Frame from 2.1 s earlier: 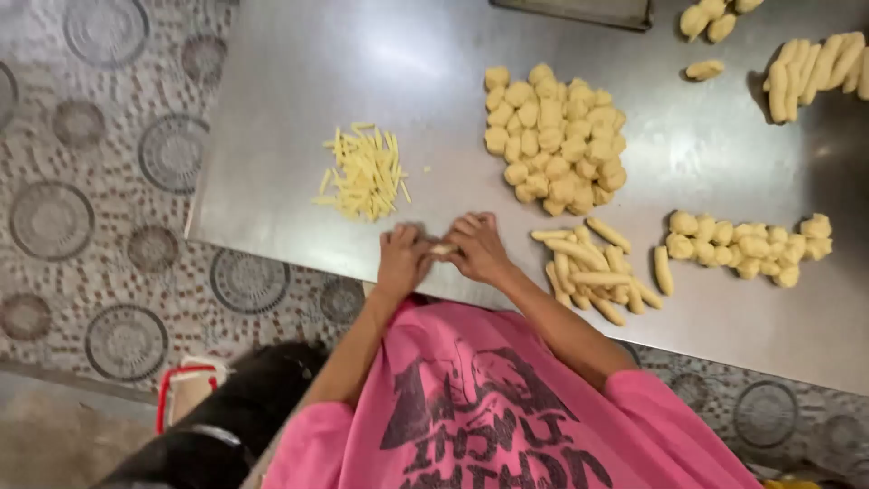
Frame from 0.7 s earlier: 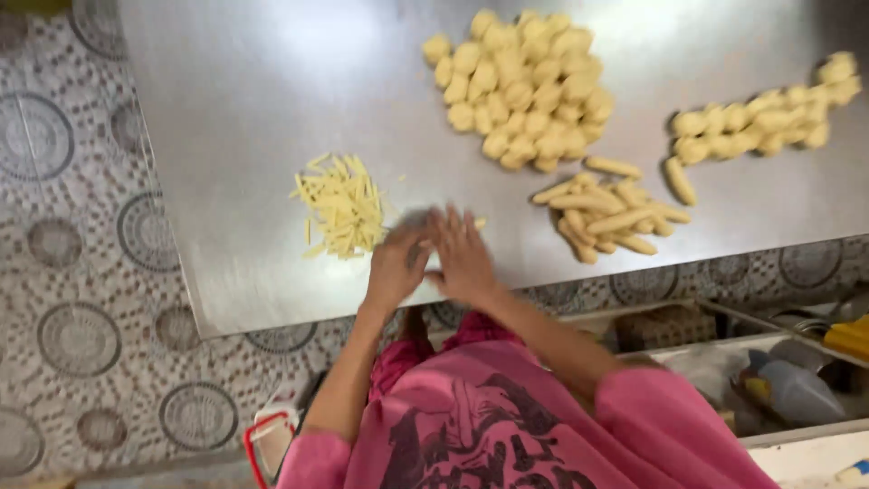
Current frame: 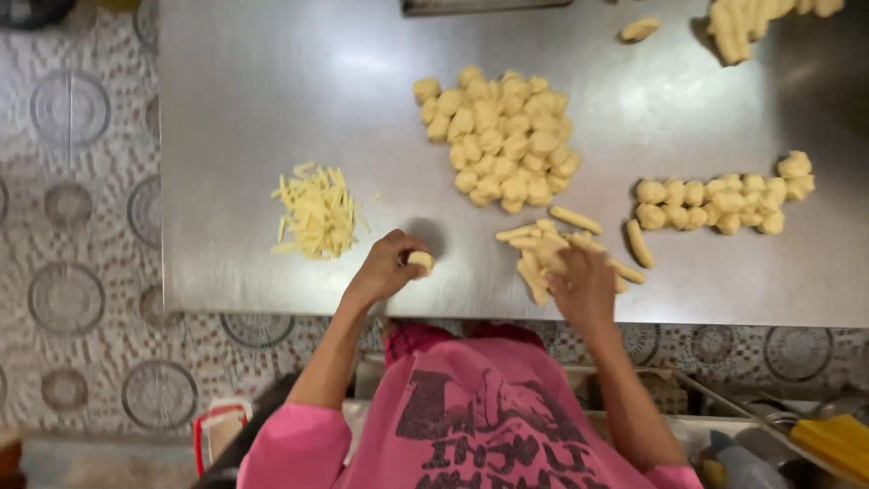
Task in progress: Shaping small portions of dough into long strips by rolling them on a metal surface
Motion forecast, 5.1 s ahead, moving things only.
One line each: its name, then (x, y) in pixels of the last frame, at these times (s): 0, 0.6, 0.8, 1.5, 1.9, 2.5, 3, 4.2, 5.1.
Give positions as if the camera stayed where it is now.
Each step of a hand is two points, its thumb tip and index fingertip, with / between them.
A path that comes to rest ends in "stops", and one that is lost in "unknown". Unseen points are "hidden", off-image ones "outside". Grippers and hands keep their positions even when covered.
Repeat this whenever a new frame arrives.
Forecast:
dough piece: (420, 262) (383, 276) (387, 266) (398, 272) (395, 286) (401, 287) (409, 269) hidden hidden
dough piece: hidden hidden hidden hidden hidden hidden hidden (409, 276) (386, 274)
thin cheese stick: hidden (357, 229) (381, 243) hidden hidden hidden hidden hidden hidden
left hand: (422, 270)/(426, 251) (421, 305)/(415, 278) (414, 317)/(398, 271) (394, 279)/(385, 268) (389, 290)/(387, 275) (349, 325)/(346, 299) (368, 295)/(371, 279) (436, 305)/(415, 267) (345, 354)/(345, 325)
right hand: (546, 276)/(559, 250) (360, 234)/(363, 227) (387, 247)/(391, 241) (395, 277)/(399, 262) (396, 291)/(402, 278) (376, 314)/(388, 275) (373, 303)/(390, 255) (403, 292)/(400, 261) (370, 255)/(367, 245)

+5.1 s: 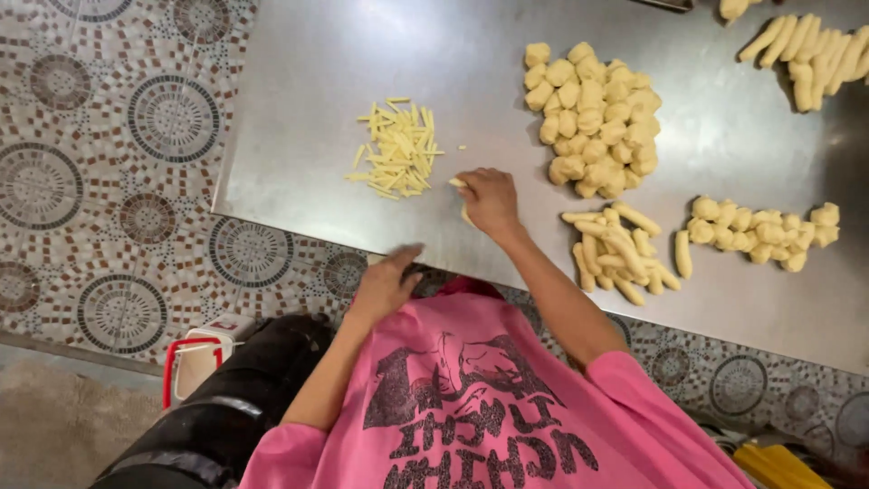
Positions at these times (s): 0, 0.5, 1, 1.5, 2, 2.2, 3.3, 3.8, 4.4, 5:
dough piece: (470, 212) (484, 215) (478, 228) (474, 230) (479, 172) (471, 205) (554, 273) (585, 262) (556, 264) (556, 264)
dough piece: hidden hidden hidden hidden hidden hidden (550, 66) (485, 209) (470, 217) (475, 215)
left hand: (422, 278)/(425, 251) (479, 209)/(475, 197) (475, 234)/(479, 223) (470, 239)/(474, 221) (358, 262)/(363, 243) (346, 270)/(353, 247) (559, 84)/(559, 62) (480, 233)/(478, 204) (390, 210)/(396, 208) (473, 213)/(473, 209)
right hand: (459, 189)/(458, 179) (490, 208)/(485, 200) (482, 234)/(490, 227) (476, 249)/(478, 223) (456, 125)/(496, 92) (438, 188)/(464, 151) (569, 280)/(576, 261) (537, 249)/(551, 214) (450, 254)/(469, 216) (493, 231)/(498, 212)

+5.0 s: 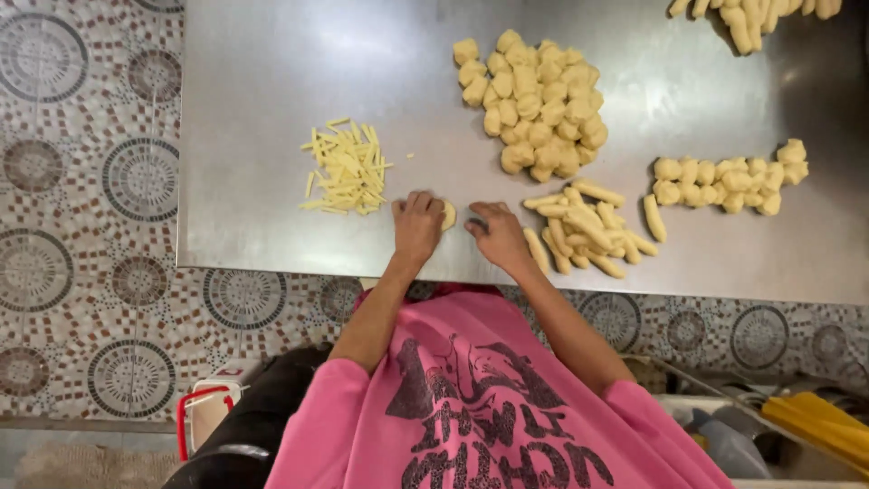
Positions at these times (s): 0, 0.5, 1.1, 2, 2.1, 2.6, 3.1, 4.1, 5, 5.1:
dough piece: (443, 215) (443, 222) (435, 233) (446, 241) (441, 251) (602, 223) hidden hidden hidden hidden
dough piece: (475, 91) (475, 91) (475, 91) (475, 91) (475, 91) (469, 158) (441, 220) (451, 200) (451, 215) (460, 216)
left hand: (440, 213)/(439, 209) (436, 226)/(431, 224) (428, 243)/(427, 224) (454, 182)/(456, 168) (474, 130)/(470, 110) (469, 173)/(469, 160) (428, 216)/(420, 199) (446, 237)/(450, 197) (442, 218)/(439, 208) (460, 217)/(457, 206)
right hand: (466, 227)/(467, 207) (449, 223)/(452, 219) (441, 242)/(440, 226) (429, 264)/(431, 228) (431, 255)/(436, 245) (584, 234)/(592, 218) (471, 237)/(471, 215) (454, 237)/(454, 195) (441, 259)/(447, 232) (463, 236)/(468, 216)

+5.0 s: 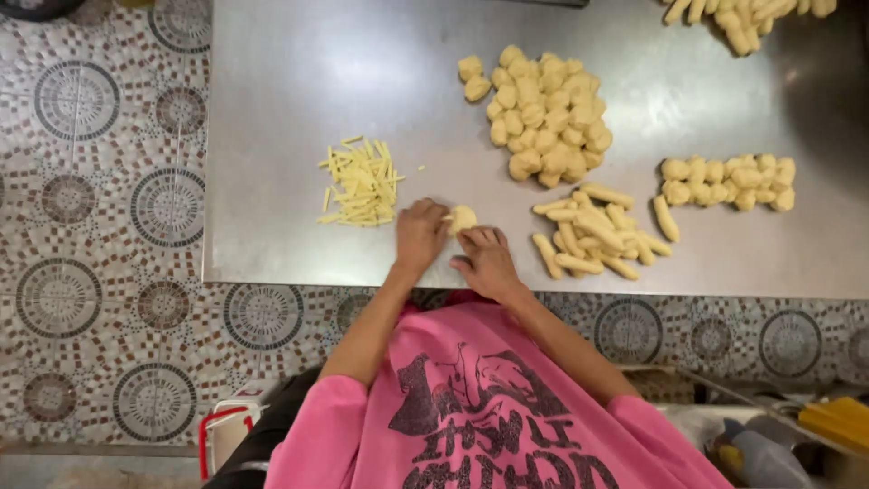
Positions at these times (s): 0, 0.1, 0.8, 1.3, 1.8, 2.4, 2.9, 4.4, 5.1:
dough piece: (460, 220) (469, 222) (457, 222) (456, 230) (452, 215) (454, 244) (594, 212) hidden hidden
dough piece: (470, 68) (470, 68) (470, 68) (470, 68) (470, 68) (470, 68) (483, 149) (448, 226) (446, 230)
left hand: (452, 223)/(449, 214) (469, 221)/(466, 211) (457, 223)/(449, 205) (458, 234)/(450, 215) (394, 271)/(393, 260) (472, 119)/(480, 103) (504, 152)/(498, 127) (316, 223)/(309, 221) (443, 231)/(444, 213)
right hand: (453, 263)/(457, 237) (473, 240)/(477, 220) (460, 221)/(461, 202) (458, 234)/(460, 215) (422, 214)/(437, 174) (443, 258)/(444, 222) (566, 219)/(581, 194) (446, 260)/(447, 233) (452, 230)/(455, 221)

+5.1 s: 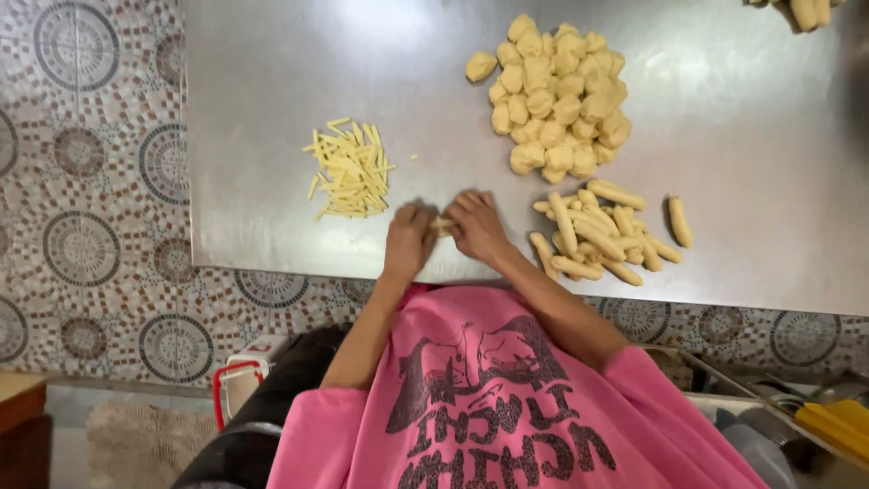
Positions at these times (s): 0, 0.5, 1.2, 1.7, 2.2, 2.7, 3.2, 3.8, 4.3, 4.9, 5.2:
dough piece: (441, 224) (435, 228) (454, 176) (442, 237) (557, 240) hidden hidden hidden hidden hidden hidden
dough piece: (479, 67) (479, 67) (479, 67) (479, 67) (483, 66) (442, 214) (428, 216) (437, 218) (433, 216) (464, 239) (474, 162)
left hand: (436, 229)/(438, 210) (425, 238)/(427, 220) (306, 273)/(308, 259) (407, 256)/(409, 237) (496, 67)/(494, 53) (462, 252)/(455, 217) (309, 196)/(301, 196) (434, 222)/(433, 199) (436, 217)/(432, 196) (403, 275)/(406, 250) (346, 307)/(347, 286)
right hand: (444, 228)/(447, 220) (427, 238)/(431, 222) (399, 142)/(439, 102) (425, 272)/(421, 231) (548, 248)/(560, 223) (492, 245)/(497, 218) (398, 249)/(413, 210) (435, 219)/(437, 209) (435, 222)/(437, 209) (420, 281)/(432, 239) (411, 134)/(448, 81)

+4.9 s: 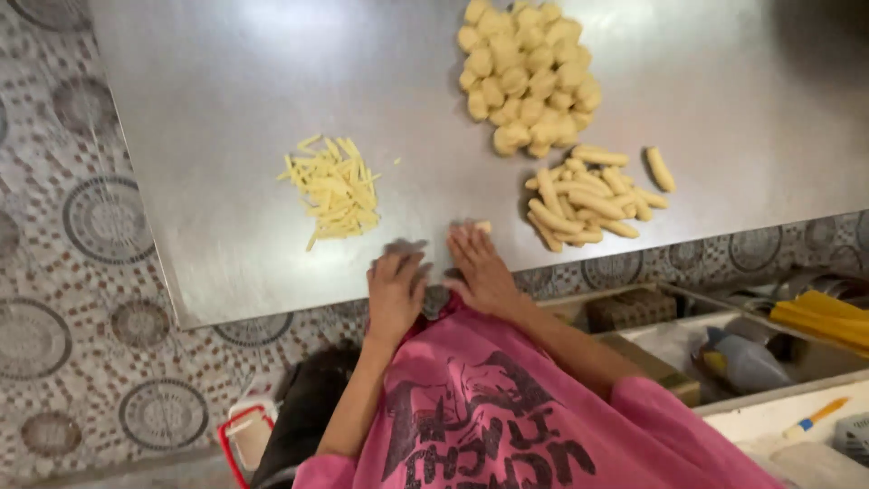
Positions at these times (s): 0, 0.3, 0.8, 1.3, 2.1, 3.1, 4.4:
dough piece: (471, 230) (461, 146) (462, 151) (467, 239) hidden hidden hidden
dough piece: hidden hidden hidden (495, 90) (428, 240) (442, 236) (476, 233)
left hand: (425, 282)/(422, 256) (375, 329)/(369, 307) (421, 243)/(425, 221) (498, 106)/(485, 90) (465, 269)/(450, 234) (443, 239)/(429, 238) (468, 195)/(472, 179)
right hand: (442, 283)/(445, 238) (398, 134)/(424, 71) (395, 155)/(415, 89) (466, 248)/(463, 234) (380, 195)/(374, 182) (438, 247)/(443, 232) (434, 287)/(444, 241)

